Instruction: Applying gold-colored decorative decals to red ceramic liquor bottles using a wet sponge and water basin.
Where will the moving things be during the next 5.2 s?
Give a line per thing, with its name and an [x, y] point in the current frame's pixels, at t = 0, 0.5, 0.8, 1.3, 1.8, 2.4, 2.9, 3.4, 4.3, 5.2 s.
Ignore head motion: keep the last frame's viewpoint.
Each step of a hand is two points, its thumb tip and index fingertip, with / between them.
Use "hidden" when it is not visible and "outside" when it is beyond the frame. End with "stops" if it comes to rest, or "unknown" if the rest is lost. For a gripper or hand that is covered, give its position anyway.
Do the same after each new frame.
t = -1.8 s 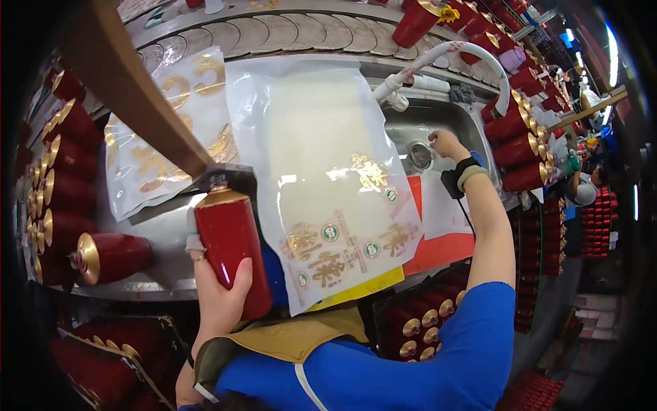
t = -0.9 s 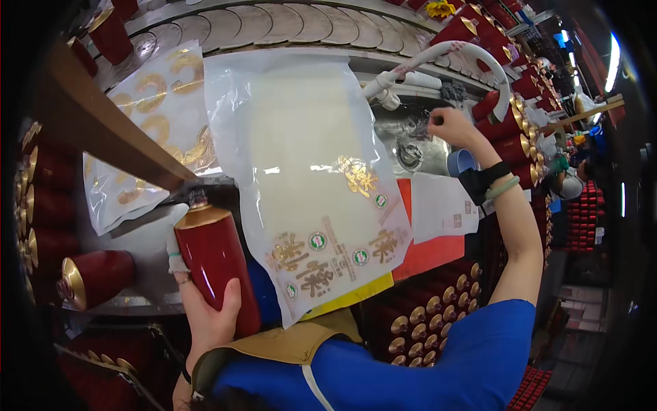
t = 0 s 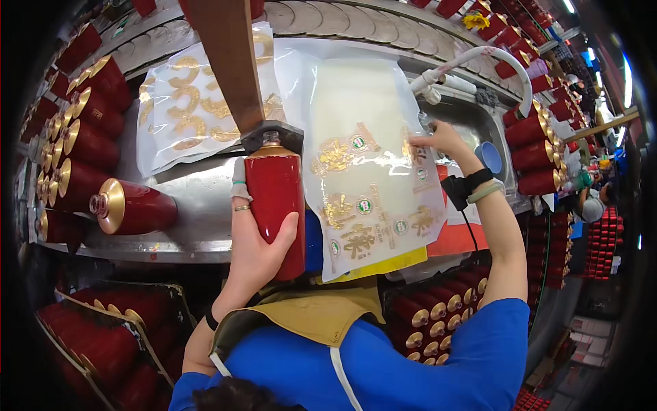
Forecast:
red ceramic bottle with gold shoulder: [275, 208] [280, 206] [275, 214] [280, 220] [293, 234] stops
gold character decal with green seal: [416, 159] [433, 130] [390, 155] [288, 218] [293, 226] stops
dark green scraper card: hidden hidden [443, 161] [346, 177] [393, 153] [426, 202] [421, 211] hidden hidden hidden
white sheet of gold decals: hidden hidden hidden hidden hidden hidden hidden [222, 305] [304, 313] [516, 161]
left hand: [290, 216]/[255, 172] [293, 214]/[257, 168] [309, 265]/[236, 181] [263, 230]/[273, 178] [203, 275]/[196, 266] [162, 212]/[168, 214] [158, 223]/[163, 216] [224, 325]/[206, 297] [214, 344]/[233, 305] [196, 325]/[216, 311]
right hand: [409, 142]/[426, 127] [446, 111]/[448, 109] [413, 140]/[414, 136] [307, 179]/[305, 163] [382, 104]/[363, 95] [433, 159]/[417, 137] [432, 173]/[414, 142] [293, 341]/[244, 332] [498, 274]/[517, 200] [577, 170]/[572, 142]

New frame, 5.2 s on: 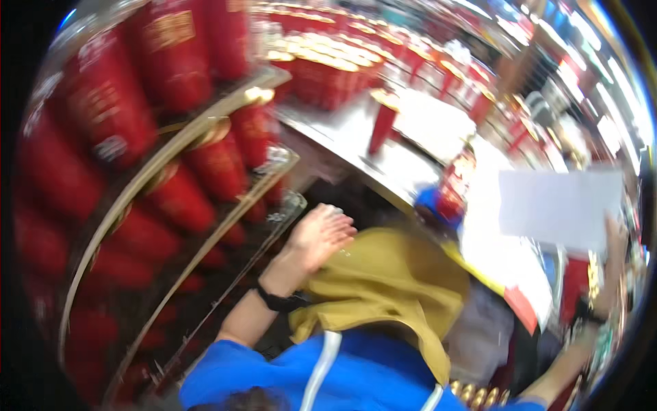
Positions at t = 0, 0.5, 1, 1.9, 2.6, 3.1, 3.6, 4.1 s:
white sheet of gold decals: [560, 209] [549, 225] [537, 229] hidden hidden hidden hidden [529, 233]
left hand: [322, 205]/[342, 215] [324, 205]/[335, 212] [332, 206]/[334, 215] [324, 167]/[321, 173] [326, 149]/[325, 145] [325, 178]/[330, 177] [418, 213]/[420, 194] [489, 211]/[485, 190]
right hand: [589, 204]/[588, 198] [562, 227]/[561, 224] [531, 245]/[532, 248] [551, 248]/[556, 235] [542, 248]/[544, 236] [528, 255]/[529, 243] [516, 228]/[517, 216] [504, 222]/[505, 212]

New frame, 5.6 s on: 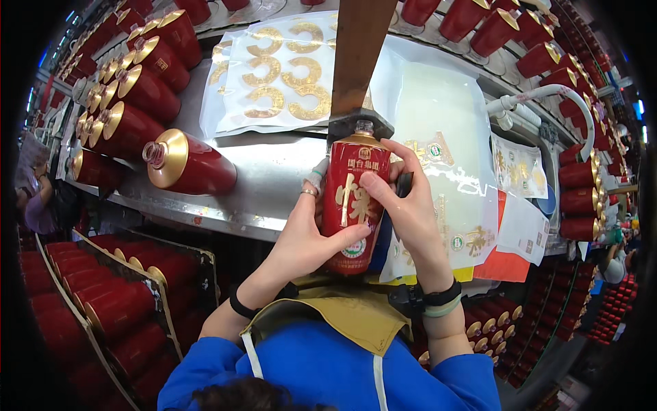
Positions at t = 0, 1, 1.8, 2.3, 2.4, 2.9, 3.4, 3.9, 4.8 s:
dark green scraper card: [403, 184] [405, 190] [404, 190] [406, 189] [406, 186] [406, 183] [405, 190] [405, 192] [408, 229]
left hand: [366, 228]/[333, 167] [363, 242]/[335, 181] [362, 242]/[337, 182] [338, 226]/[321, 172] [349, 240]/[324, 175] [356, 248]/[323, 177] [356, 256]/[322, 181] unknown
right hand: [363, 177]/[382, 145] [365, 181]/[385, 148] [364, 179]/[385, 146] [367, 173]/[384, 143] [363, 174]/[383, 142] [363, 175]/[385, 141] [365, 180]/[385, 147] [366, 183]/[386, 148] [422, 220]/[421, 196]

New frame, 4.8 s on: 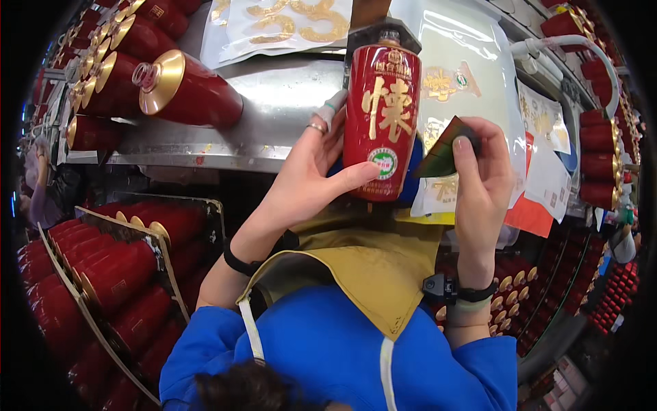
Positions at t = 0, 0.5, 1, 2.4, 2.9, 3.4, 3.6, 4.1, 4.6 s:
dark green scraper card: [446, 150] [390, 225] [389, 225] [371, 73] [389, 100] [431, 146] [415, 121] [428, 123] [411, 174]
right hand: [461, 139]/[458, 113] [391, 214]/[394, 195] [391, 213]/[394, 194] [391, 71]/[368, 55] [421, 129]/[407, 118] [435, 147]/[450, 123] [425, 108]/[431, 91] [440, 114]/[443, 99] [418, 162]/[424, 142]

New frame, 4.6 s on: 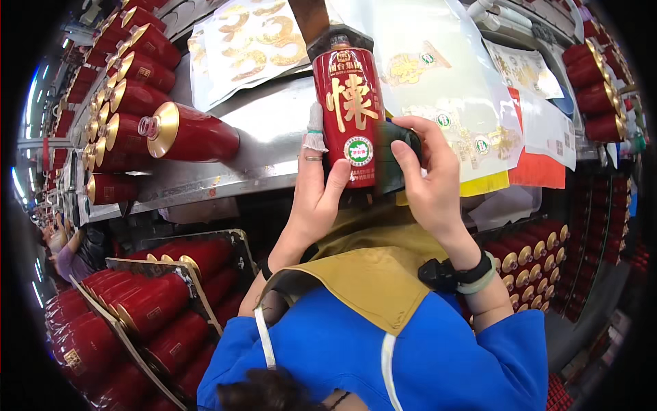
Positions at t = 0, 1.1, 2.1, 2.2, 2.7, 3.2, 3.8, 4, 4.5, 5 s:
gold character decal with green seal: [350, 103] [369, 102] [357, 112] [358, 113] [368, 109] [358, 115] [355, 115] [354, 111] [361, 107] [372, 101]
dark green scraper card: [393, 155] [380, 166] [357, 185] [351, 130] [314, 46] [352, 198] [359, 83] [351, 142] [351, 119] [372, 149]
left hand: [347, 158]/[317, 110] [350, 177]/[329, 136] [352, 181]/[328, 150] [354, 181]/[329, 150] [362, 181]/[304, 135] [347, 185]/[314, 136] [348, 186]/[318, 139] [347, 185]/[320, 141] [352, 183]/[320, 139] [359, 180]/[325, 134]
right hand: [397, 143]/[397, 123] [381, 162]/[386, 143] [383, 140]/[360, 142] [369, 120]/[351, 110] [355, 54]/[338, 37] [381, 130]/[361, 131] [381, 80]/[367, 68] [377, 139]/[351, 148] [375, 129]/[362, 104] [392, 160]/[380, 134]

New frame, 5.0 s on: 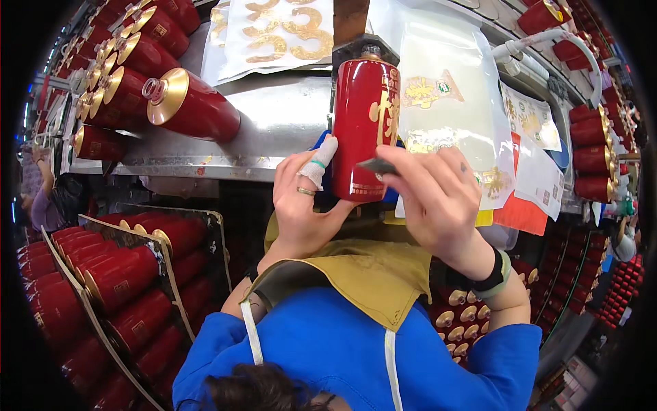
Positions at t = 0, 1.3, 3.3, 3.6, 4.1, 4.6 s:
gold character decal with green seal: [386, 118] [366, 117] [379, 123] [372, 120] [383, 120] [378, 124]
dark green scraper card: [378, 166] [380, 163] [352, 101] [377, 48] [365, 177] [349, 179]
left hand: [353, 191]/[333, 141] [355, 185]/[331, 131] [359, 189]/[300, 131] [352, 191]/[314, 137] [354, 193]/[329, 145] [356, 188]/[316, 131]
right hand: [393, 181]/[389, 154] [391, 172]/[383, 155] [367, 132]/[360, 122] [396, 71]/[391, 58] [389, 207]/[375, 192] [375, 177]/[362, 173]

